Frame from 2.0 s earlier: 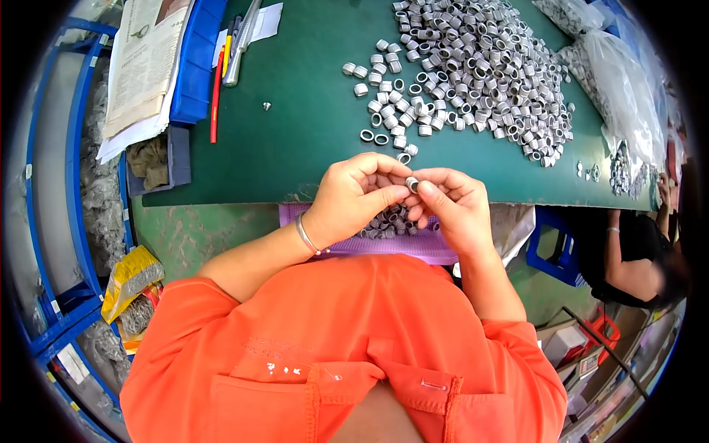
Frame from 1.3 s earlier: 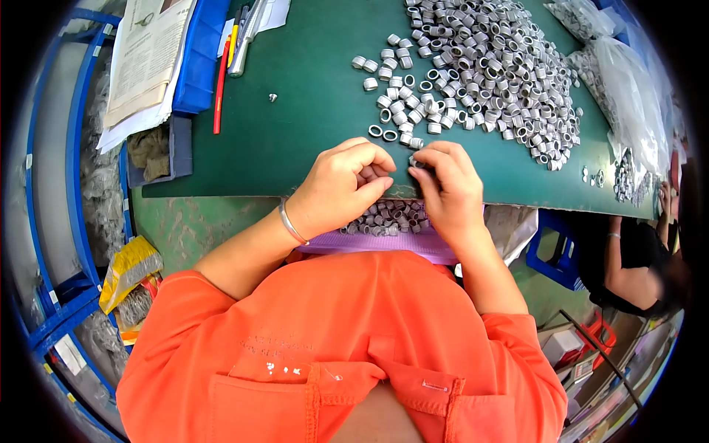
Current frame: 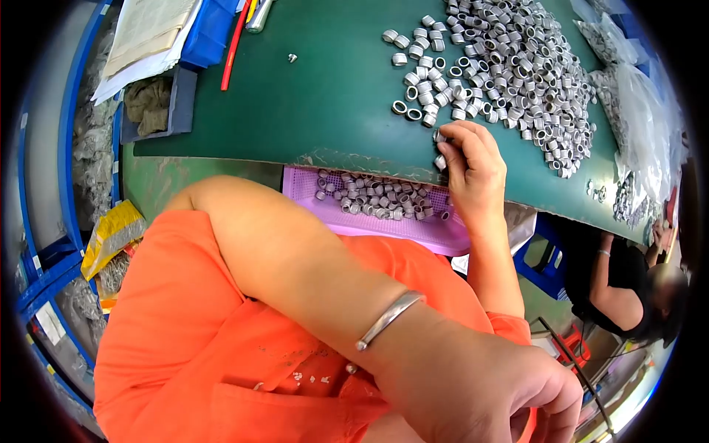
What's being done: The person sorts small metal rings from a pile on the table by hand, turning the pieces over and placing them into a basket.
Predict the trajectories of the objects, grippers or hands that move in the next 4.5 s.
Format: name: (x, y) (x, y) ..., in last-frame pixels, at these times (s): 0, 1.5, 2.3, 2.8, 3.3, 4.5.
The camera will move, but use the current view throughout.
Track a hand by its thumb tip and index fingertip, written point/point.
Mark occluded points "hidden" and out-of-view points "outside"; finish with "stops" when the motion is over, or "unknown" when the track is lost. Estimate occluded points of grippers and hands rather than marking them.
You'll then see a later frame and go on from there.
small metal ring: (440, 136) (452, 141) (439, 159) (430, 171) hidden hidden
small metal ring: (399, 107) (399, 107) (399, 107) (399, 107) (392, 119) (395, 140)
small metal ring: (413, 114) (413, 114) (413, 114) (413, 114) (422, 135) (419, 170)
right hand: (446, 145)/(448, 129) (453, 145)/(453, 130) (435, 142)/(443, 130) (442, 175)/(435, 172) (428, 140)/(425, 127) (434, 170)/(426, 159)

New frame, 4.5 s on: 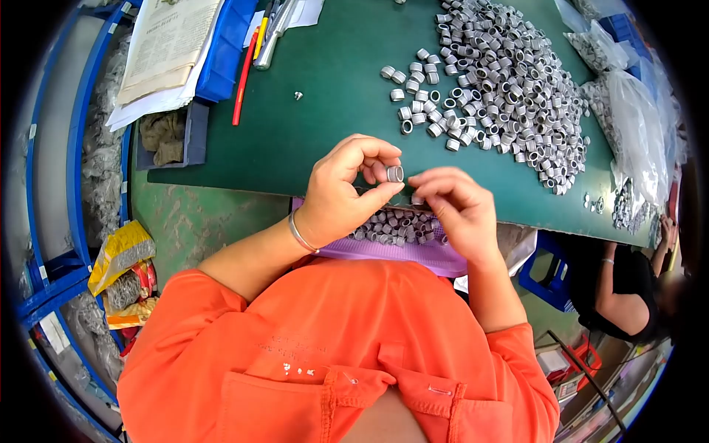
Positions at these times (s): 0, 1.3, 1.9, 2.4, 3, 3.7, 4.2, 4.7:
small metal ring: (394, 174) (400, 219) hidden hidden hidden hidden hidden hidden
small metal ring: (453, 144) (415, 220) hidden hidden hidden hidden hidden hidden
small metal ring: (407, 126) (407, 126) (410, 156) (416, 173) (410, 169) (412, 173) hidden hidden
small metal ring: hidden hidden hidden (452, 148) (452, 148) (438, 179) hidden hidden
small metal ring: hidden hidden hidden (483, 161) (483, 161) (483, 161) (483, 161) (472, 178)
small metal ring: hidden hidden (436, 130) (436, 130) (436, 130) (436, 130) (436, 130) (446, 143)
left hand: (393, 186)/(393, 151) (389, 227)/(398, 214) (407, 159)/(409, 147) (408, 168)/(413, 162) (392, 160)/(405, 158) (400, 159)/(409, 169) (406, 240)/(400, 222) (434, 151)/(438, 141)
right hand: (431, 199)/(423, 190) (426, 227)/(427, 216) (441, 165)/(449, 150) (446, 174)/(441, 157) (441, 193)/(437, 186) (447, 177)/(436, 164) (459, 194)/(456, 181) (479, 183)/(478, 170)

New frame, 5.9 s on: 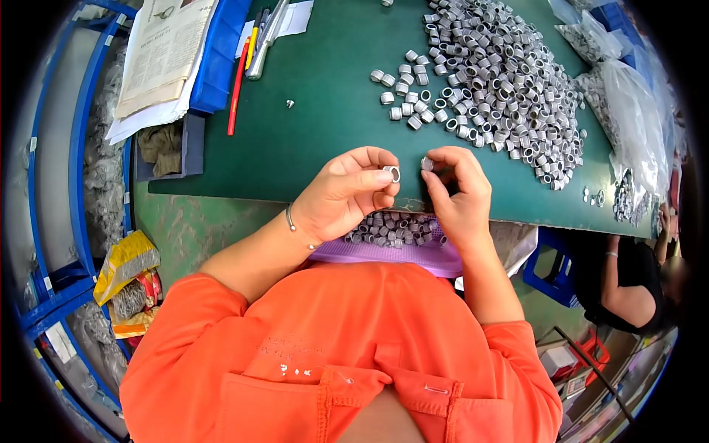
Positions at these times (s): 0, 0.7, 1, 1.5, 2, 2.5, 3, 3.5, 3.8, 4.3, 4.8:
small metal ring: (427, 164) (418, 178) (394, 169) (393, 171) (351, 165) (351, 160) hidden hidden hidden hidden hidden
small metal ring: (414, 122) (414, 122) (414, 122) (414, 122) (414, 122) (423, 165) hidden hidden hidden hidden hidden
brown-stained metal ring: hidden hidden hidden (416, 110) (416, 110) (416, 110) (418, 113) (486, 119) hidden hidden hidden
left hand: (380, 167)/(392, 160) (403, 192)/(404, 179) (394, 179)/(392, 153) (390, 165)/(390, 151) (369, 175)/(378, 160) (374, 167)/(379, 154) (378, 98)/(389, 83) (363, 167)/(376, 139) (359, 169)/(371, 144) (362, 163)/(371, 144) (378, 144)/(373, 112)
right hand: (430, 172)/(432, 156) (419, 189)/(431, 166) (425, 123)/(426, 112) (433, 173)/(430, 156) (417, 189)/(409, 171) (431, 164)/(419, 152) (423, 122)/(423, 106) (481, 128)/(478, 110) (591, 31)/(591, 32) (587, 33)/(596, 39) (532, 120)/(519, 104)

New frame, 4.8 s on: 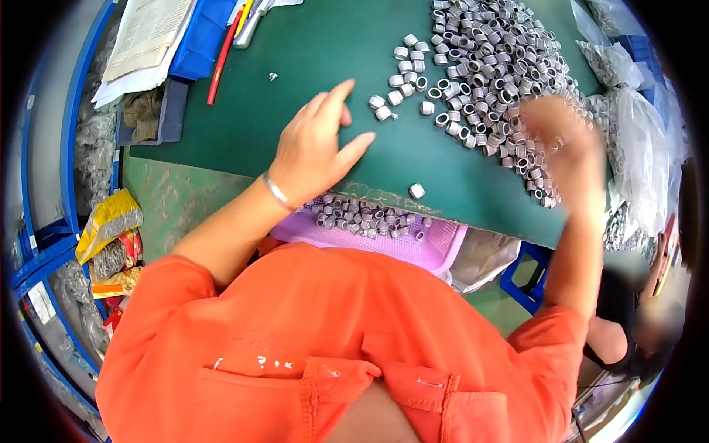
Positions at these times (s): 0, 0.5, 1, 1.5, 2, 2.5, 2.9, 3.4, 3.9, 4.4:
small metal ring: (417, 190) (382, 199) (385, 210) hidden hidden hidden hidden hidden hidden hidden
small metal ring: (383, 113) (383, 113) (383, 113) (389, 130) (406, 175) (402, 179) (355, 164) (362, 191) hidden hidden
small metal ring: (377, 102) (377, 102) (377, 102) (379, 122) (381, 142) (379, 140) (389, 153) (400, 170) hidden hidden
left hand: (359, 130)/(357, 95) (352, 172)/(362, 154) (348, 178)/(358, 163) (376, 133)/(390, 111) (361, 160)/(371, 147) (388, 197)/(395, 168) (350, 166)/(352, 154) (352, 194)/(357, 177) (379, 146)/(392, 125) (336, 116)/(336, 117)
right hand: (534, 131)/(522, 110) (385, 203)/(403, 167) (397, 210)/(400, 192) (393, 141)/(400, 127) (413, 180)/(413, 160) (413, 179)/(405, 170) (383, 148)/(381, 135) (416, 170)/(403, 158) (393, 194)/(391, 190) (388, 122)/(400, 89)

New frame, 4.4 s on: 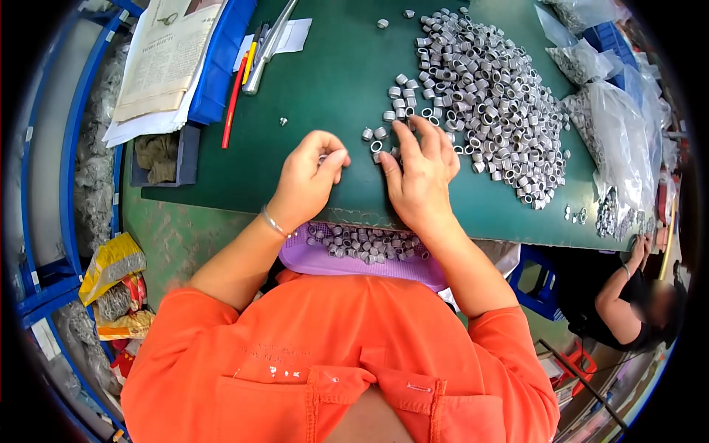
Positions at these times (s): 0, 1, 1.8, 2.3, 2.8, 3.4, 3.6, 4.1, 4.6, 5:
small metal ring: hidden (416, 168) (416, 168) (416, 168) (412, 210) hidden hidden hidden hidden hidden
small metal ring: hidden (406, 164) (406, 164) (406, 164) (406, 164) (411, 167) (410, 169) (391, 230) hidden hidden
small metal ring: hidden (420, 143) (420, 143) (420, 143) (420, 143) (420, 143) (420, 143) (420, 143) (427, 157) (422, 204)
left hand: (345, 154)/(345, 155) (349, 171)/(354, 166) stops
right hand: (390, 156)/(398, 126) (438, 187)/(433, 170) (433, 190)/(436, 168) (418, 178)/(422, 164) (415, 211)/(418, 198) (405, 174)/(414, 161) (413, 179)/(417, 163) (404, 228)/(397, 220) (430, 159)/(427, 148) (426, 199)/(431, 196)

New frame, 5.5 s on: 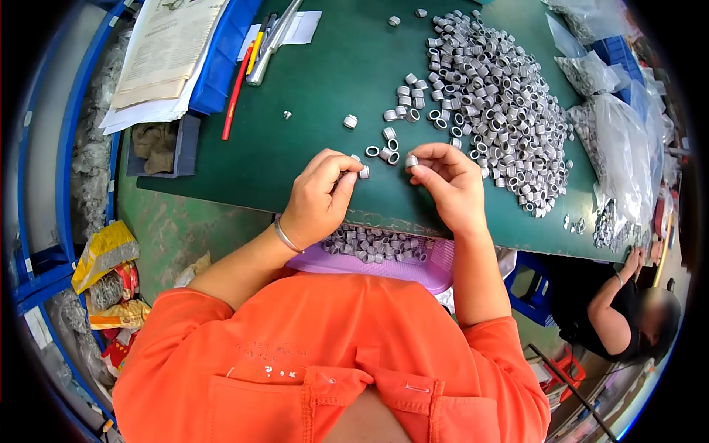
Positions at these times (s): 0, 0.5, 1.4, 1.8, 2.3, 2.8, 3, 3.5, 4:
small metal ring: (411, 162) (414, 206) hidden hidden hidden hidden hidden hidden hidden
small metal ring: (393, 158) (393, 158) (411, 193) (398, 190) (388, 189) (350, 164) (345, 161) (344, 160) hidden
small metal ring: hidden hidden (387, 151) (387, 151) (387, 151) (386, 150) (391, 153) (400, 169) (392, 181)
left hand: (353, 171)/(356, 166) (352, 171)/(356, 167) (354, 172)/(356, 167) (352, 173)/(355, 168) (381, 199)/(380, 184) (348, 171)/(352, 165) (342, 167)/(341, 158) (341, 168)/(341, 160) (374, 182)/(382, 186)
right hand: (413, 167)/(414, 155) (424, 210)/(426, 210) (410, 200)/(414, 183) (401, 200)/(400, 180) (394, 197)/(392, 180) (389, 159)/(389, 145) (395, 164)/(397, 152) (399, 180)/(419, 142) (395, 191)/(396, 169)

